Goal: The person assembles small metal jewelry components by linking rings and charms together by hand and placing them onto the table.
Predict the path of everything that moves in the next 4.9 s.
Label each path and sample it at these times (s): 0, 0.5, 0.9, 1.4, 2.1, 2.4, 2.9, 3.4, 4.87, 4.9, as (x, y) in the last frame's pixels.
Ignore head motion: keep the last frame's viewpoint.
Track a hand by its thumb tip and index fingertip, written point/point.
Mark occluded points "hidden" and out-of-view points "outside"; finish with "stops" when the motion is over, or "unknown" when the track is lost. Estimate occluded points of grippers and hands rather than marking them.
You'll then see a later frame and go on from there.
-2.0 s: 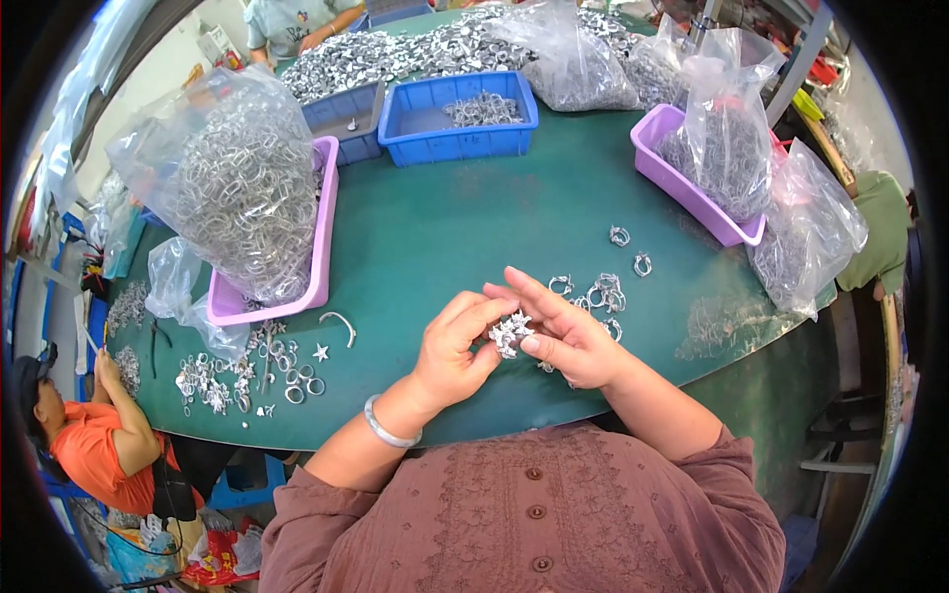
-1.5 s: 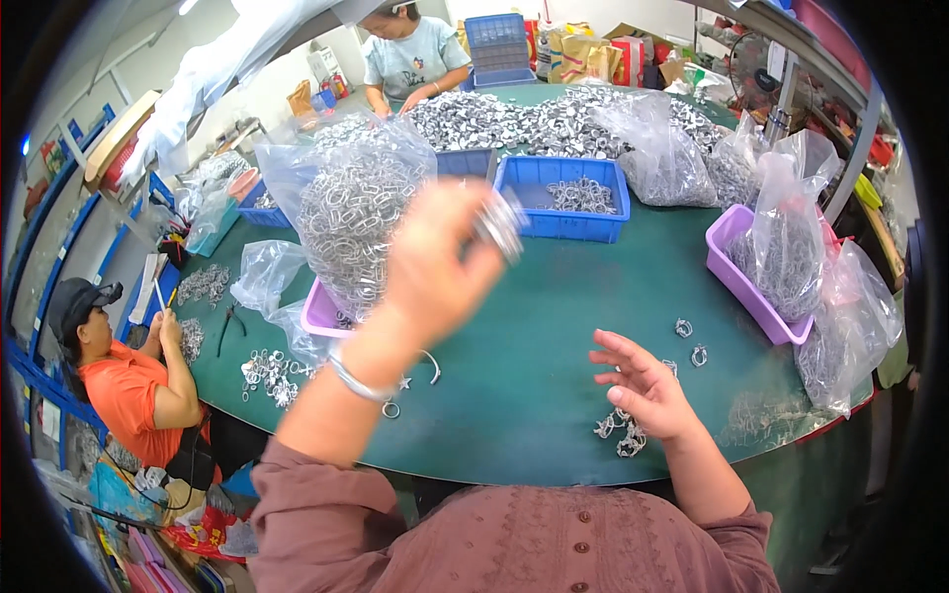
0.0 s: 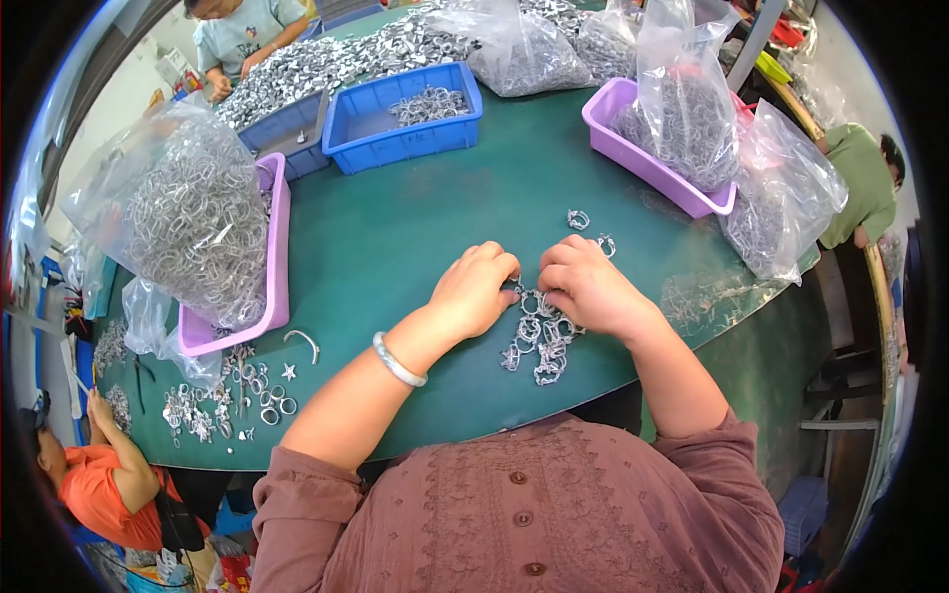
silver hoop with star charms: (515, 285) (473, 290) (448, 291) (454, 295) (453, 293) (450, 293) (451, 293) (448, 290) (442, 278) (442, 278)
silver hoop with star charms: hidden (500, 283) (470, 286) (473, 291) (474, 291) (475, 291) (475, 291) (479, 289) (482, 296) (482, 296)
left hand: (511, 297)/(513, 270) (470, 309)/(474, 259) (450, 308)/(451, 269) (456, 312)/(456, 275) (456, 309)/(451, 277) (460, 307)/(448, 275) (455, 310)/(447, 277) (457, 305)/(448, 270) (432, 289)/(433, 258) (432, 288)/(431, 256)
right hand: (553, 296)/(545, 287) (501, 279)/(489, 271) (470, 283)/(455, 274) (474, 289)/(459, 280) (476, 289)/(460, 281) (476, 288)/(461, 281) (475, 287)/(461, 283) (478, 285)/(464, 280) (492, 292)/(459, 288) (492, 292)/(459, 290)

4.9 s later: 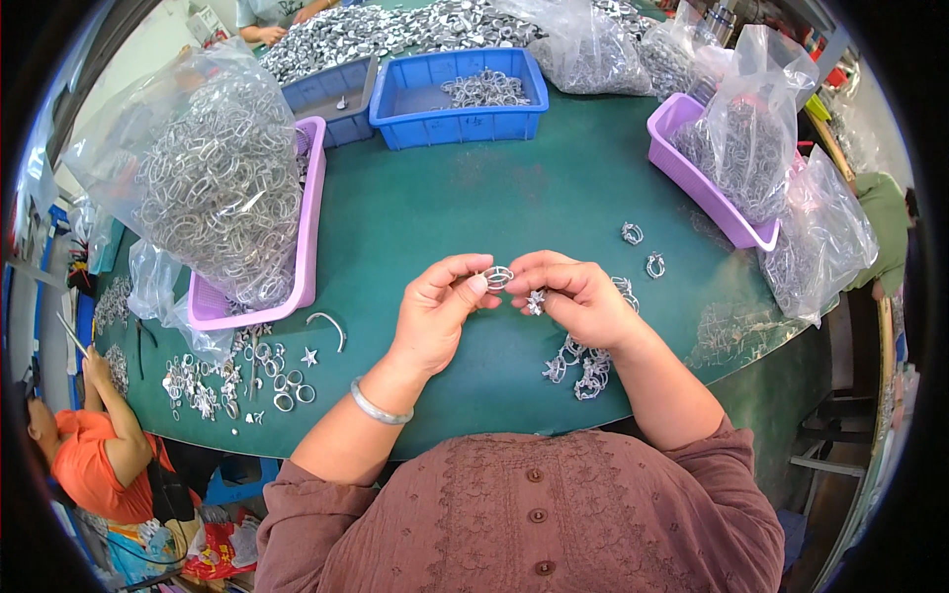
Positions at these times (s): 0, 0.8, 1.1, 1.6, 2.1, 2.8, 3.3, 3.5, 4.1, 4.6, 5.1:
left hand: (484, 286)/(486, 251) (493, 304)/(454, 221) stops
right hand: (544, 298)/(514, 292) (553, 290)/(520, 259) (554, 289)/(521, 259) (551, 289)/(522, 259) (553, 290)/(518, 275) (557, 292)/(521, 278) (558, 292)/(523, 281) (557, 291)/(522, 279) (556, 290)/(523, 278) (554, 291)/(521, 274) (551, 292)/(520, 270)

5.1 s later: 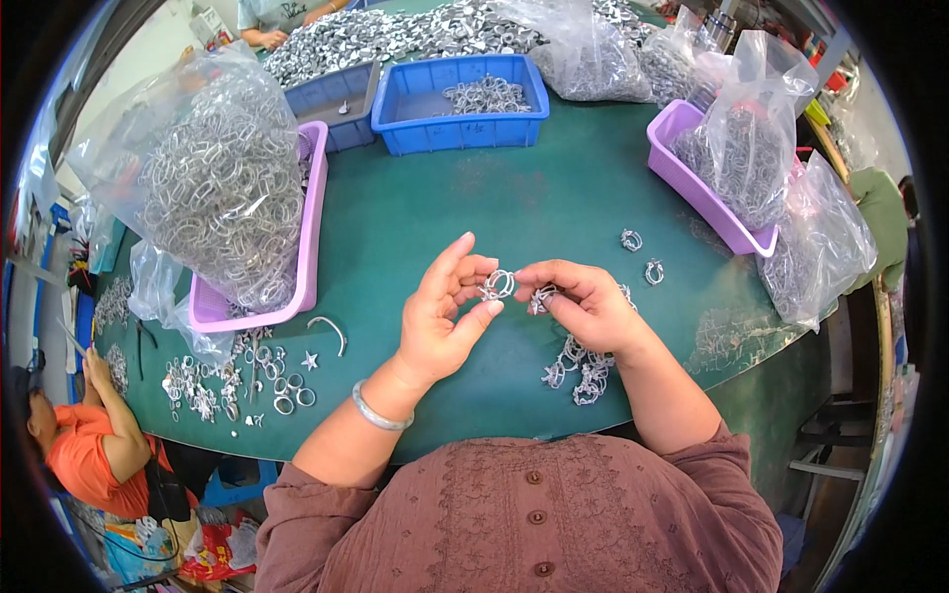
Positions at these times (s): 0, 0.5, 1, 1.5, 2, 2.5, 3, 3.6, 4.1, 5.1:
silver hoop with star charms: (498, 285) (501, 287) (479, 283) (479, 301) (478, 319) (477, 336) stops
silver hoop with star charms: (541, 299) (541, 300) (540, 296) (523, 300) (511, 291) stops
left hand: (493, 308)/(468, 234) (496, 310)/(484, 244) (475, 285)/(488, 256) (515, 313)/(520, 315) (499, 293)/(510, 308) (485, 282)/(510, 313) (482, 282)/(510, 315) (481, 281)/(508, 317) (482, 285)/(510, 315) (486, 292)/(510, 313)
right hand: (550, 298)/(519, 277) (550, 300)/(519, 278) (547, 298)/(523, 268) (529, 307)/(524, 288) (527, 302)/(517, 274) (524, 308)/(515, 276) (529, 305)/(512, 277) (533, 299)/(513, 275) stops

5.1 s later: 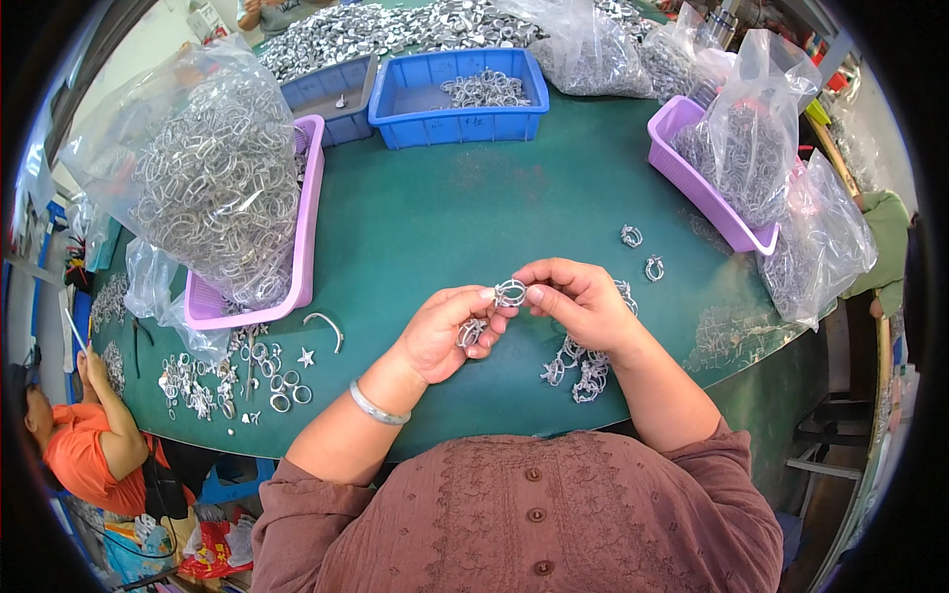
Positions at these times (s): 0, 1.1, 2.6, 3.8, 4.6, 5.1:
silver hoop with star charms: (470, 332) (467, 313) (460, 316) hidden hidden hidden
silver hoop with star charms: (509, 294) (513, 289) (472, 300) hidden hidden hidden
left hand: (484, 287)/(508, 309) (504, 309)/(509, 277) (459, 285)/(492, 272) (512, 310)/(519, 286) (512, 315)/(510, 284) (503, 305)/(505, 272)
right hand: (530, 291)/(514, 278) (531, 296)/(520, 274) (598, 293)/(590, 274) (530, 311)/(529, 294) (530, 310)/(531, 288) (535, 306)/(534, 272)

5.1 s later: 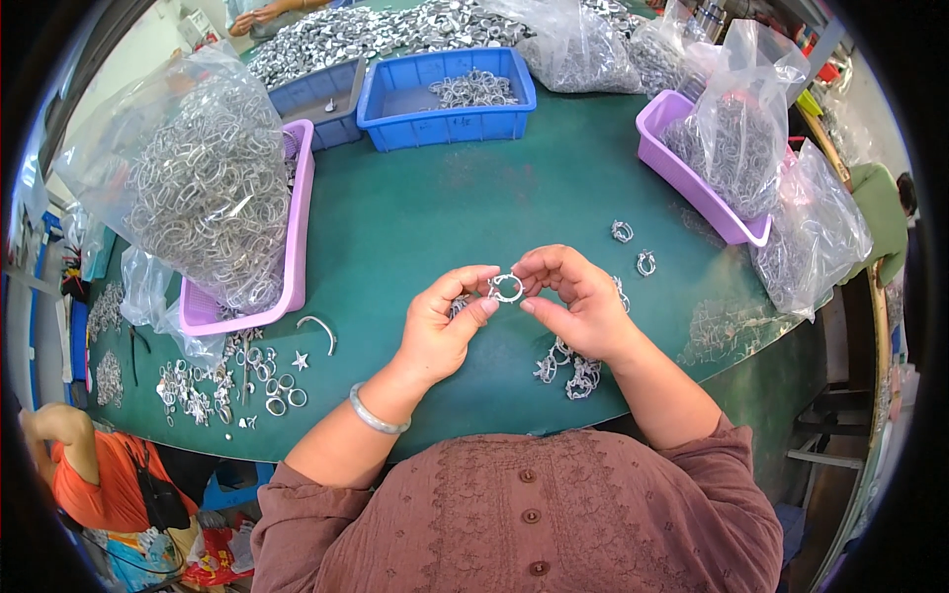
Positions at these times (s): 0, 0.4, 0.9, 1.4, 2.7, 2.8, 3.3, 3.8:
left hand: (494, 303)/(495, 271) (493, 300)/(496, 270) (489, 295)/(495, 270) (488, 293)/(496, 279) (477, 281)/(493, 306) (478, 282)/(493, 305) (479, 284)/(493, 298) (487, 293)/(499, 286)

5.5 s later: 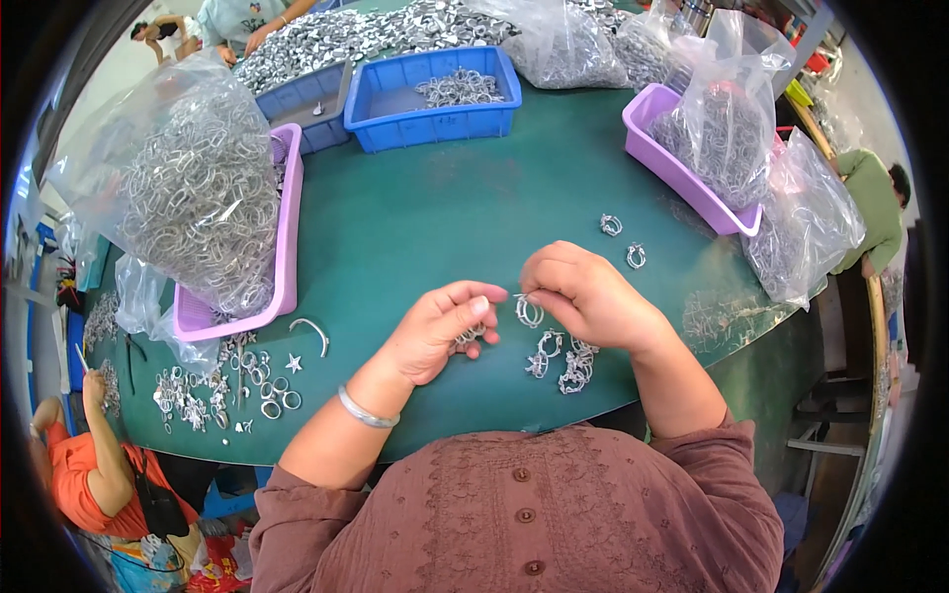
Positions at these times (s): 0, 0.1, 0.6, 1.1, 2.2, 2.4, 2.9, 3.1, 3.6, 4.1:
silver hoop with star charms: (529, 310) (507, 316) (491, 296) (495, 297) (494, 285) (493, 289) (491, 289) (492, 288) (653, 198) hidden
left hand: (478, 301)/(498, 294) (490, 310)/(509, 302) (492, 313)/(495, 279) (497, 318)/(503, 281) (476, 301)/(484, 302) (475, 292)/(485, 300) (482, 298)/(485, 295) (487, 300)/(488, 290) (466, 297)/(473, 293) (455, 274)/(470, 261)
right hand: (537, 302)/(538, 296) (512, 303)/(513, 296) (509, 299)/(497, 284) (512, 295)/(504, 291) (511, 290)/(513, 286) (511, 292)/(513, 281) (507, 298)/(507, 269) (509, 294)/(508, 276) (668, 211)/(671, 204) (830, 166)/(833, 157)

